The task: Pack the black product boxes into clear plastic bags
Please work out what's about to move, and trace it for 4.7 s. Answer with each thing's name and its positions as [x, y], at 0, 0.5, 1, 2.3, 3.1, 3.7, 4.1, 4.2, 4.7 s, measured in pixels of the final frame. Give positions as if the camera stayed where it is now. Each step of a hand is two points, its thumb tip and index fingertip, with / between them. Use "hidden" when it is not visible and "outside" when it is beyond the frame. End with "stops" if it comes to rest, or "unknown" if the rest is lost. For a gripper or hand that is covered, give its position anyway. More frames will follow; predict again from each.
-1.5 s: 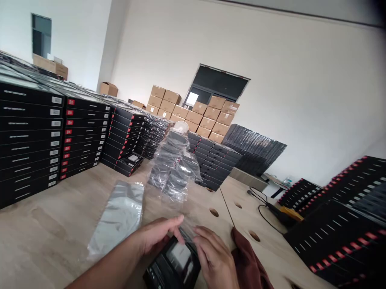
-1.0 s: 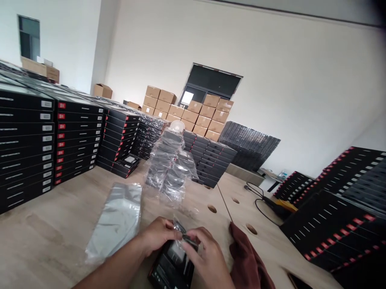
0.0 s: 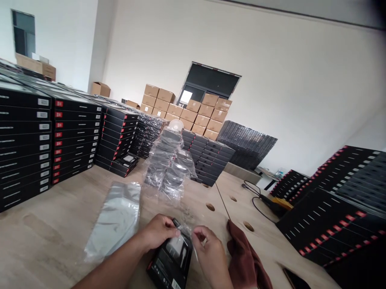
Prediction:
black product box: [171, 258] [174, 257] [169, 263] [173, 258] [173, 256] [170, 267] [169, 264] [168, 262] [169, 259]
clear plastic bag: [188, 230] [199, 225] [194, 224] [194, 218] stops
left hand: [180, 232]/[176, 235] [177, 237]/[180, 215] [174, 249]/[177, 235] [179, 242]/[180, 224] [178, 240]/[180, 224] [178, 259]/[184, 231] [177, 254]/[180, 235] [174, 247]/[176, 231] [173, 244]/[176, 224]
right hand: [191, 232]/[191, 232] [218, 226]/[218, 226] [190, 232]/[188, 239] [192, 229]/[189, 230] [193, 228]/[192, 231] [191, 230]/[191, 230] [198, 229]/[197, 232] [194, 229]/[193, 235] [190, 230]/[190, 237]

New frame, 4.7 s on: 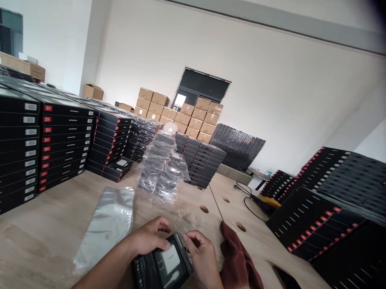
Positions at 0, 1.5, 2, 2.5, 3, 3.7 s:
black product box: [163, 264] [164, 258] [165, 253] [167, 251] [170, 246] [176, 241]
clear plastic bag: [186, 220] [182, 222] [182, 218] [183, 217] [181, 213] [184, 221]
left hand: [167, 249]/[170, 228] [165, 236]/[172, 225] [166, 229]/[170, 217] [168, 227]/[174, 218] [168, 221]/[171, 213] [159, 245]/[162, 234]
right hand: [183, 233]/[183, 240] [192, 238]/[191, 247] [194, 239]/[191, 244] [193, 233]/[192, 239] [193, 228]/[191, 234] [183, 257]/[180, 237]

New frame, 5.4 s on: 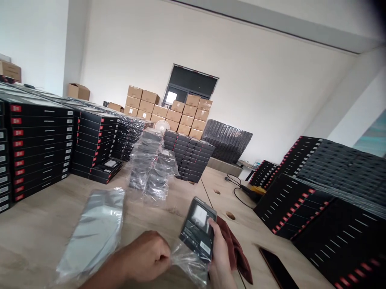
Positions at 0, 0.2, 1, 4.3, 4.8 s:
black product box: [198, 229] [199, 227] [179, 209] hidden hidden
clear plastic bag: [194, 245] [193, 243] [176, 227] hidden hidden
black product box: [109, 165] [109, 165] [109, 165] [164, 227] [161, 258]
clear plastic bag: hidden hidden hidden [139, 197] [175, 220]
left hand: [166, 260]/[159, 272] [168, 240]/[168, 246] [177, 238]/[178, 224] [169, 229]/[170, 214] [171, 226]/[167, 235]

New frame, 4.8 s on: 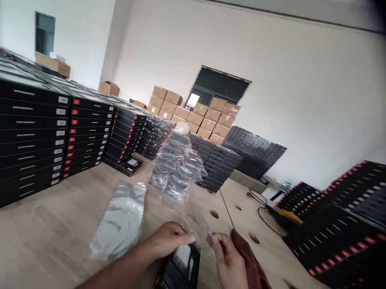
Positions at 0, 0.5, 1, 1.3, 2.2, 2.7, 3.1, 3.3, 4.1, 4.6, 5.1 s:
black product box: [180, 267] [177, 269] [175, 265] [176, 266] [180, 271] [177, 267] [177, 264] [177, 262] [176, 257] [190, 247] [196, 251]
clear plastic bag: [197, 231] [189, 233] [187, 230] [186, 230] [199, 228] [194, 229] [197, 229] [196, 226] [193, 222] [202, 214] [208, 228]
left hand: [194, 237]/[187, 245] [186, 239]/[180, 244] [185, 235]/[178, 240] [184, 244]/[180, 241] [182, 259]/[187, 244] [183, 256]/[181, 232] [181, 242]/[184, 230] [180, 237]/[182, 227] [178, 228]/[183, 226] [187, 218]/[185, 215] [192, 235]/[193, 221]
right hand: [214, 239]/[211, 241] [197, 243]/[199, 239] [202, 250]/[199, 244] [196, 247]/[191, 244] [202, 240]/[198, 241] [198, 241]/[194, 241] [206, 247]/[203, 243] [205, 242]/[206, 250] [204, 239]/[202, 243] [213, 235]/[211, 242] [215, 248]/[210, 233]

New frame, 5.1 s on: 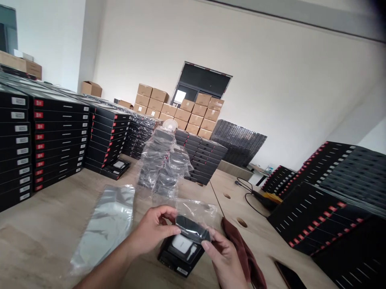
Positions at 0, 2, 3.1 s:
black product box: [183, 245] [211, 245] [206, 168]
clear plastic bag: [195, 220] [200, 262] [200, 184]
left hand: [180, 230]/[181, 216] [174, 257]/[177, 236] [175, 217]/[186, 214]
right hand: [202, 239]/[198, 225] [227, 227]/[220, 226] [213, 183]/[209, 188]

